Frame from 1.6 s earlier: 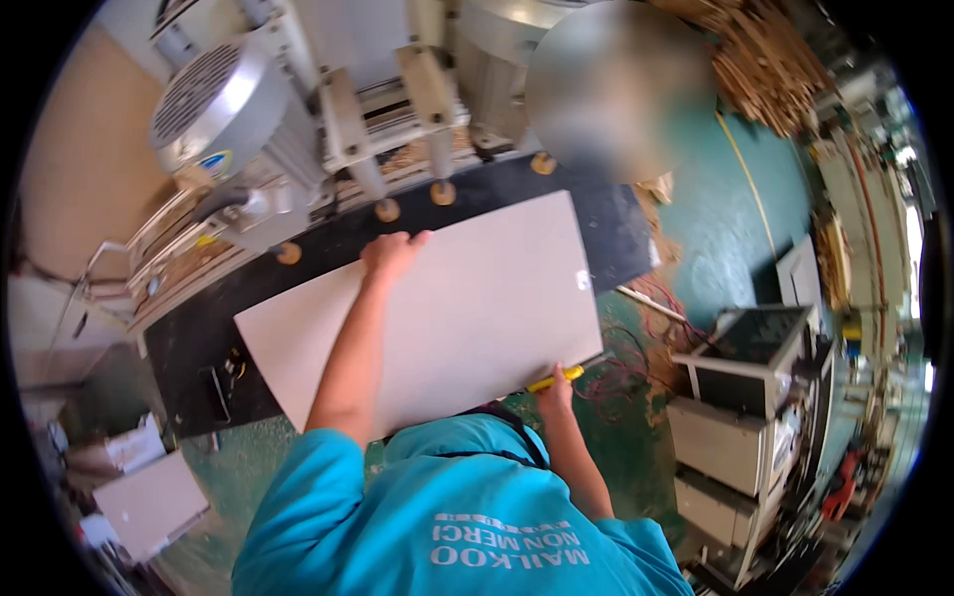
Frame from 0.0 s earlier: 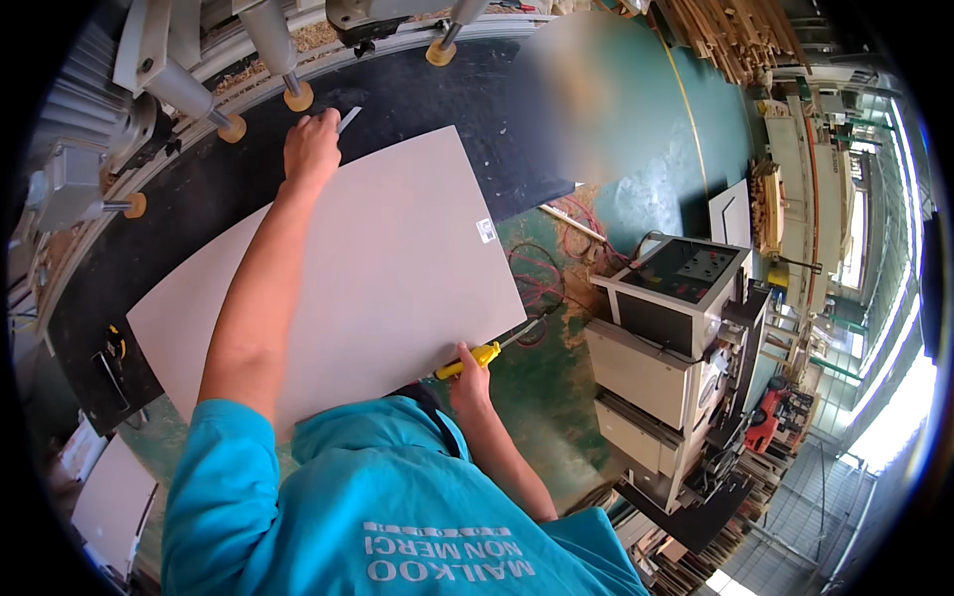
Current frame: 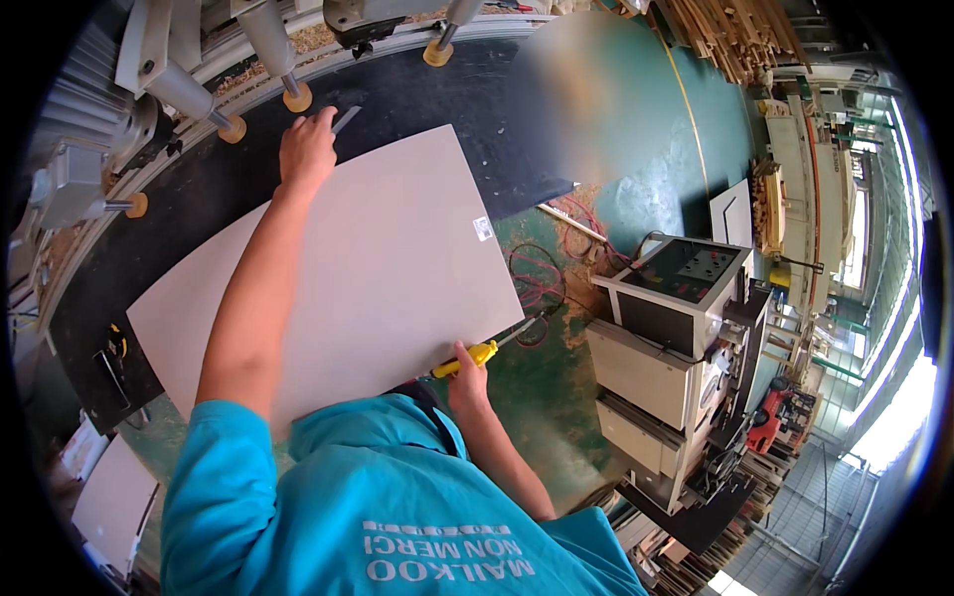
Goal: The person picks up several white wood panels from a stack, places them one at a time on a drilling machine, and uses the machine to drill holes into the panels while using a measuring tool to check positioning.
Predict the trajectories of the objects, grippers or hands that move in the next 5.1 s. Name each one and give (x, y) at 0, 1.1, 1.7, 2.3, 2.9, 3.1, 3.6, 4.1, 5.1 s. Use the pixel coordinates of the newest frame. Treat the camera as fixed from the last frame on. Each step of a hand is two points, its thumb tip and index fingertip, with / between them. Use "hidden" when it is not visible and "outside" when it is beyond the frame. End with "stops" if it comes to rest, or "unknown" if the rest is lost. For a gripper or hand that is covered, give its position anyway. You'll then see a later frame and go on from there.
white wood panel with label: (340, 276) (315, 251) (315, 251) (315, 251) (288, 257) (280, 263) stops
yellow air blow gun with pink hose: (468, 358) (588, 355) (410, 384) (417, 372) (581, 298) (563, 313) (294, 391) (213, 450) (253, 426)
thin metal blade: (346, 118) (293, 211) (307, 204) hidden hidden hidden hidden hidden (450, 94)
left hand: (330, 131)/(330, 124) (290, 227)/(284, 226) (298, 222)/(293, 217) unknown
right hand: (456, 343)/(458, 340) (569, 356)/(568, 350) (401, 402)/(412, 380) (404, 392)/(413, 364) (565, 298)/(566, 300) (544, 313)/(547, 301) (292, 403)/(282, 376) unknown

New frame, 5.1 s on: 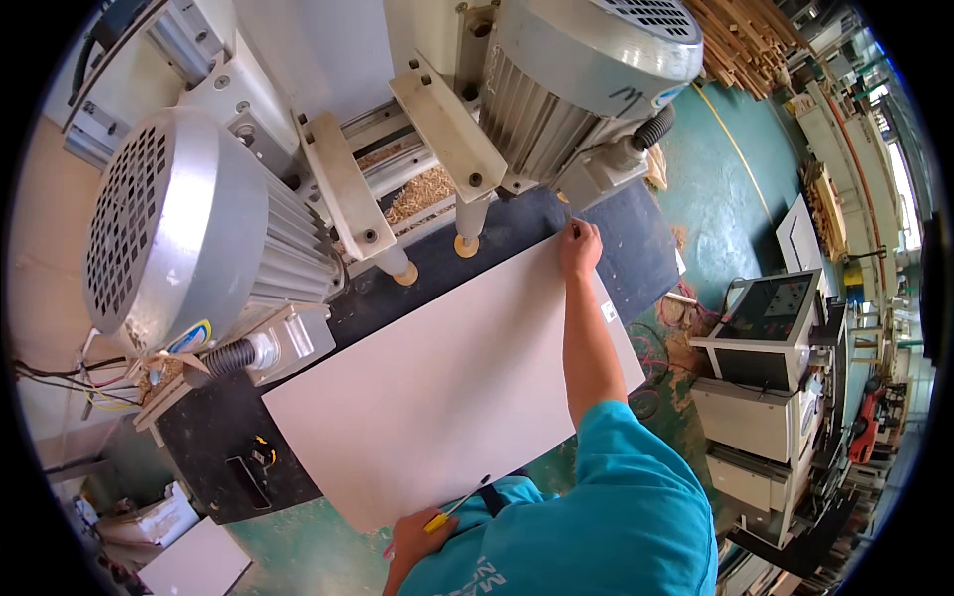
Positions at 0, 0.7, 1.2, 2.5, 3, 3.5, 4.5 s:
yellow air blow gun with pink hose: (438, 521) (340, 563) (355, 587) outside (567, 580) (605, 556) (692, 479)
thin metal blade: (568, 215) hidden hidden hidden (447, 483) (475, 443) hidden
left hand: (458, 521)/(443, 516) (350, 559)/(344, 555) (357, 579)/(356, 578) (507, 592)/(510, 590) (560, 575)/(560, 575) (601, 549)/(599, 550) (692, 466)/(689, 473)
right hand: (572, 225)/(574, 220) (303, 369)/(301, 369) (324, 459)/(321, 458) (353, 509)/(353, 511) (443, 473)/(445, 474) (484, 430)/(481, 431) (551, 193)/(548, 193)

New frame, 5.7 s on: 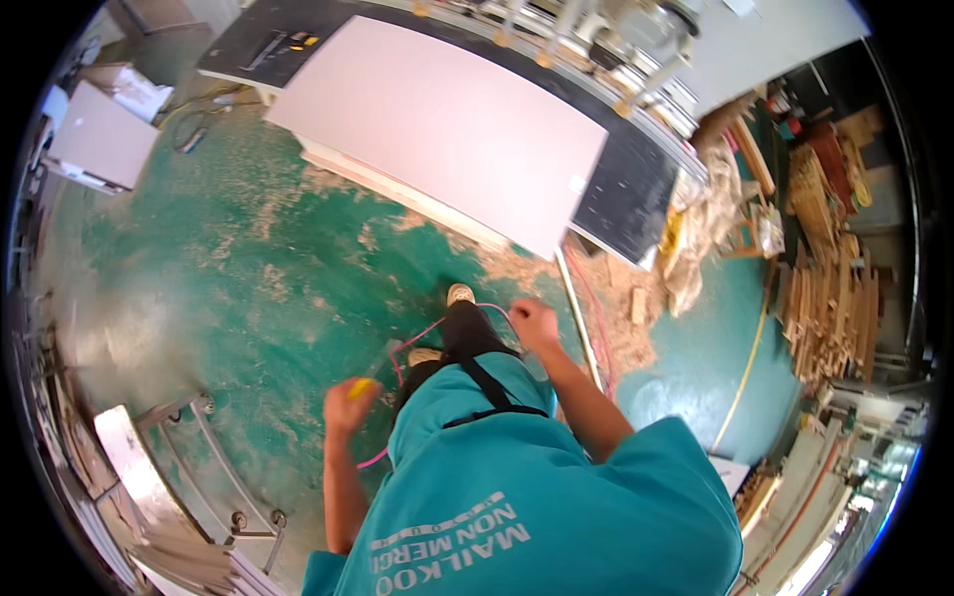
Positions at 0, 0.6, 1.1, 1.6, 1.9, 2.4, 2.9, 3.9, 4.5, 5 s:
yellow air blow gun with pink hose: (359, 389) (219, 297) (190, 269) (165, 196) (174, 201) (172, 218) (168, 213) (173, 206) (168, 215) (165, 217)
thin metal blade: hidden (413, 90) (386, 92) (359, 95) (344, 98) (297, 99) (313, 91) hidden hidden hidden
left hand: (374, 386)/(371, 391) (227, 284)/(226, 297) (197, 255)/(199, 271) (173, 186)/(170, 197) (180, 194)/(179, 204) (179, 210)/(178, 222) (176, 207)/(175, 218) (181, 196)/(181, 210) (176, 206)/(176, 218) (172, 210)/(171, 223)
right hand: (516, 310)/(516, 306) (415, 100)/(413, 93) (282, 107)/(281, 105) (268, 172)/(270, 172) (340, 108)/(344, 107) (298, 101)/(302, 105) (316, 96)/(318, 94) (281, 108)/(281, 108) (297, 114)/(300, 116) (335, 93)/(339, 92)

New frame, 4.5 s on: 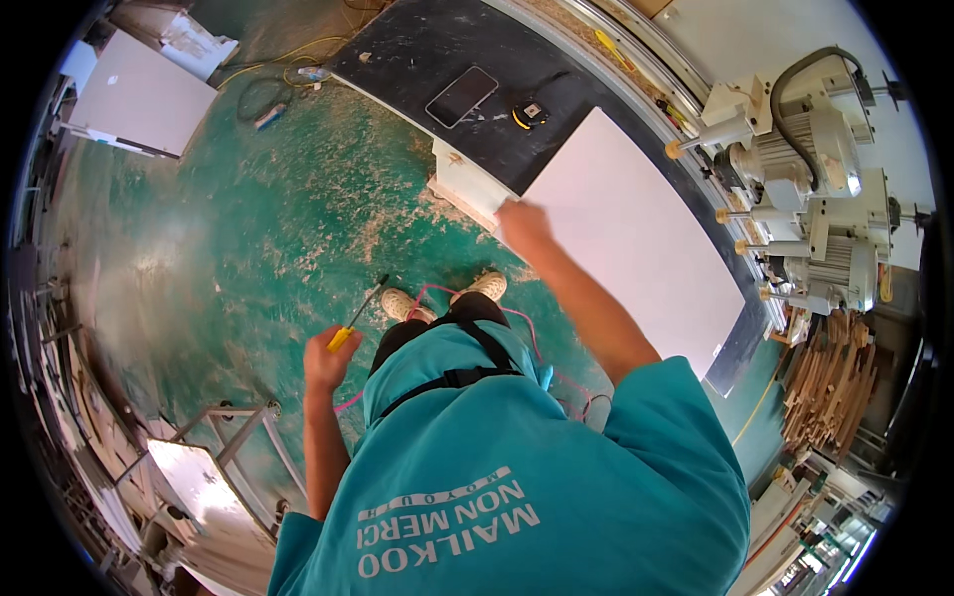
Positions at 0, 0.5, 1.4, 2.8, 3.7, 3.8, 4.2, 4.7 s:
yellow air blow gun with pink hose: (338, 340) (332, 340) (413, 265) (637, 429) (613, 374) (611, 372) (646, 335) (660, 380)
left hand: (357, 335)/(349, 340) (347, 335)/(340, 344) (431, 265)/(419, 262) (450, 268)/(469, 245) (588, 134)/(579, 112) (584, 128)/(571, 107) (592, 135)/(574, 113) (433, 344)/(426, 343)
right hand: (506, 220)/(506, 219) (554, 206)/(555, 202) (851, 149)/(852, 153) (628, 429)/(626, 427) (604, 379)/(601, 370) (603, 378)/(597, 370) (636, 340)/(633, 334) (654, 389)/(649, 384)

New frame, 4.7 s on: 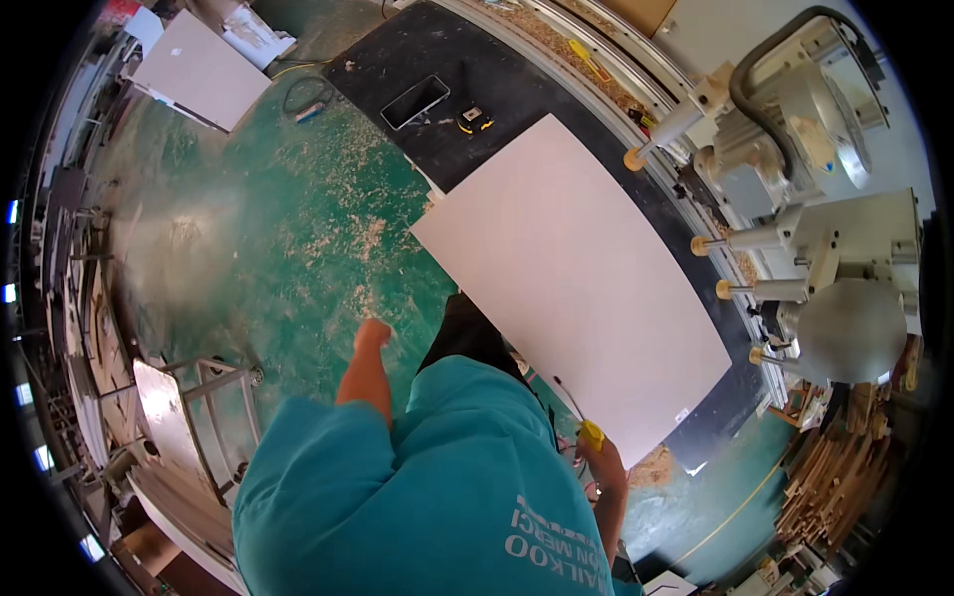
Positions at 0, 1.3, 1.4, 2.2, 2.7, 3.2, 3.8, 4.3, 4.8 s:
white wood panel with label: (581, 283) (633, 294) (639, 294) (618, 267) stops
yellow air blow gun with pink hose: (592, 434) (653, 454) (651, 459) (647, 328) (646, 309) stops
yellow and black tape measure: (474, 121) (474, 121) (474, 121) (474, 121) (558, 195) (651, 361) (653, 317) (656, 370) (658, 333)
left hand: (384, 335)/(381, 335) (464, 236)/(462, 217) (467, 235)/(466, 215) (510, 183)/(512, 162) (558, 194)/(564, 181) (598, 210)/(592, 207) (638, 324)/(639, 308) (566, 143)/(553, 155) (660, 329)/(653, 321)
right hand: (581, 441)/(580, 435) (664, 436)/(662, 436) (664, 438)/(662, 437) (638, 344)/(660, 325) (597, 304)/(637, 279) (639, 358)/(647, 356) (632, 324)/(659, 294) (652, 365)/(648, 364) (652, 335)/(654, 329)

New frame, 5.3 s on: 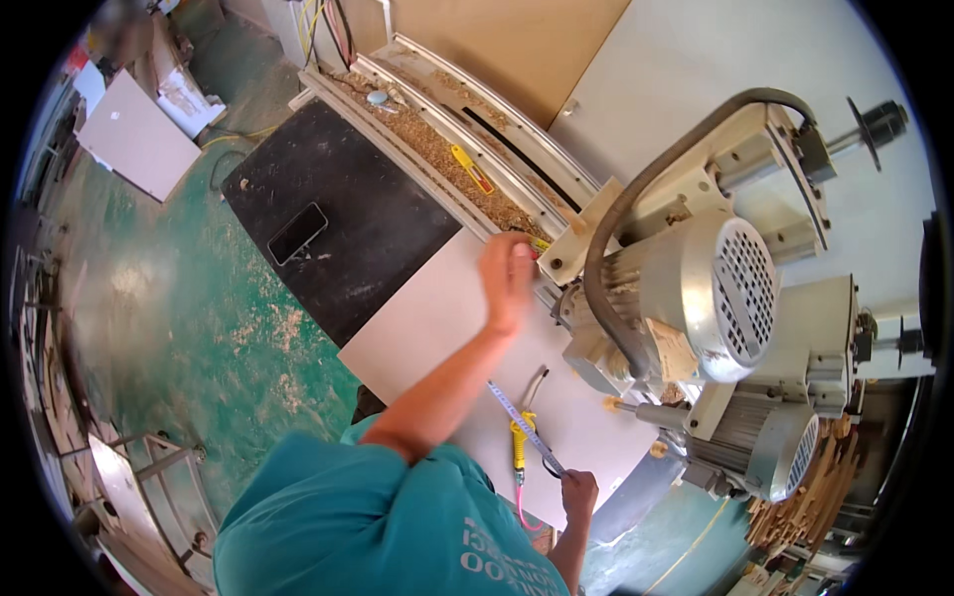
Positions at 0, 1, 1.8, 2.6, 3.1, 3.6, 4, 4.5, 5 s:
yellow and black tape measure: (568, 478) (533, 482) (551, 347) (585, 338) hidden hidden hidden (455, 390) (345, 274)
drill head with silver motor: (686, 298) (678, 304) (610, 187) (614, 191) (625, 206) (633, 221) stops
left hand: (521, 246)/(526, 249) (513, 250)/(528, 254) (477, 155)/(497, 175) (443, 150)/(476, 156) (464, 195)/(492, 180) (481, 221)/(485, 180) (420, 187)/(444, 154) (390, 352)/(412, 356) (343, 267)/(340, 242)
right hand: (562, 478)/(565, 475) (531, 480)/(532, 479) (548, 343)/(548, 343) (574, 341)/(578, 341) (576, 342)/(582, 341) (582, 339)/(594, 333) (578, 338)/(596, 324) (451, 374)/(471, 359) (516, 460)/(542, 440)

